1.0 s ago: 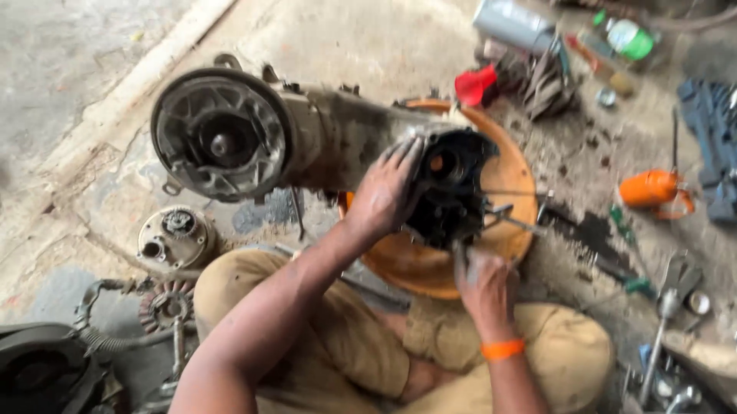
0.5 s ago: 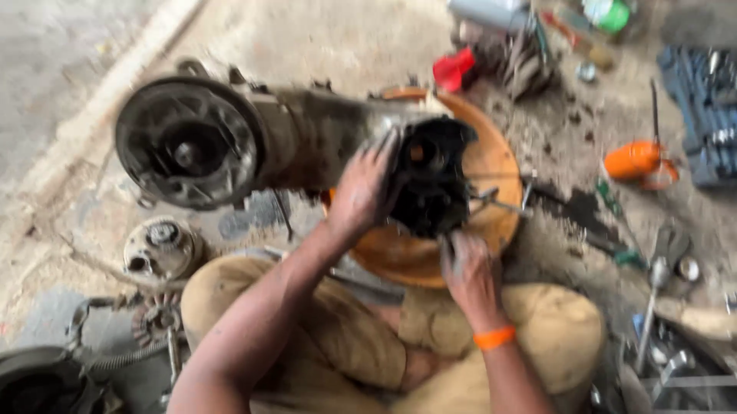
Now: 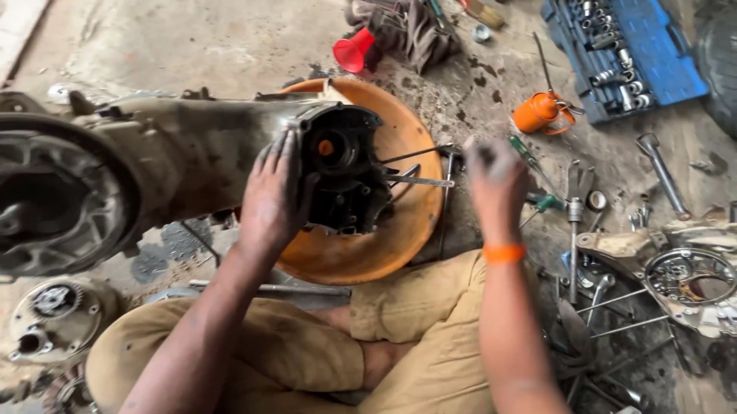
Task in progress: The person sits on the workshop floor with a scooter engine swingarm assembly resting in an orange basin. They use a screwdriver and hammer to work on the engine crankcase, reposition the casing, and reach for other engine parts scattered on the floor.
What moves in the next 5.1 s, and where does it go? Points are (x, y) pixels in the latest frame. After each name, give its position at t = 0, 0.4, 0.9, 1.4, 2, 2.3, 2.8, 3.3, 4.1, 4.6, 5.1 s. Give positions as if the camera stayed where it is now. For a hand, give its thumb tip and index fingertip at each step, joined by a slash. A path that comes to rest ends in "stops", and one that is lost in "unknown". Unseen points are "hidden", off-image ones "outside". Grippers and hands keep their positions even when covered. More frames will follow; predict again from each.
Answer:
scooter engine swingarm casing: (196, 161) (203, 151) (186, 144) (173, 167) (173, 167) (173, 167) (173, 167) (173, 167) (173, 167) (173, 167) (192, 189)
long T-handle socket wrench: (446, 207) (450, 213) (576, 161) (499, 317) (479, 278) (477, 262) (477, 291) (450, 268) (452, 268) (454, 282) (447, 280)
left hand: (315, 177)/(291, 132) (319, 177)/(297, 132) (319, 167)/(293, 119) (405, 233)/(427, 228) (403, 238)/(410, 227) (406, 240)/(423, 228) (439, 256)/(456, 256) (414, 243)/(431, 247) (422, 242)/(438, 234) (424, 240)/(437, 233) (417, 240)/(425, 248)
right hand: (466, 146)/(469, 156) (451, 167)/(462, 166) (656, 139)/(628, 129) (612, 342)/(591, 321) (563, 326)/(532, 292) (548, 300)/(536, 267) (560, 332)/(559, 293) (505, 347)/(496, 331) (504, 330)/(508, 317) (478, 342)/(511, 327) (493, 325)/(494, 298)

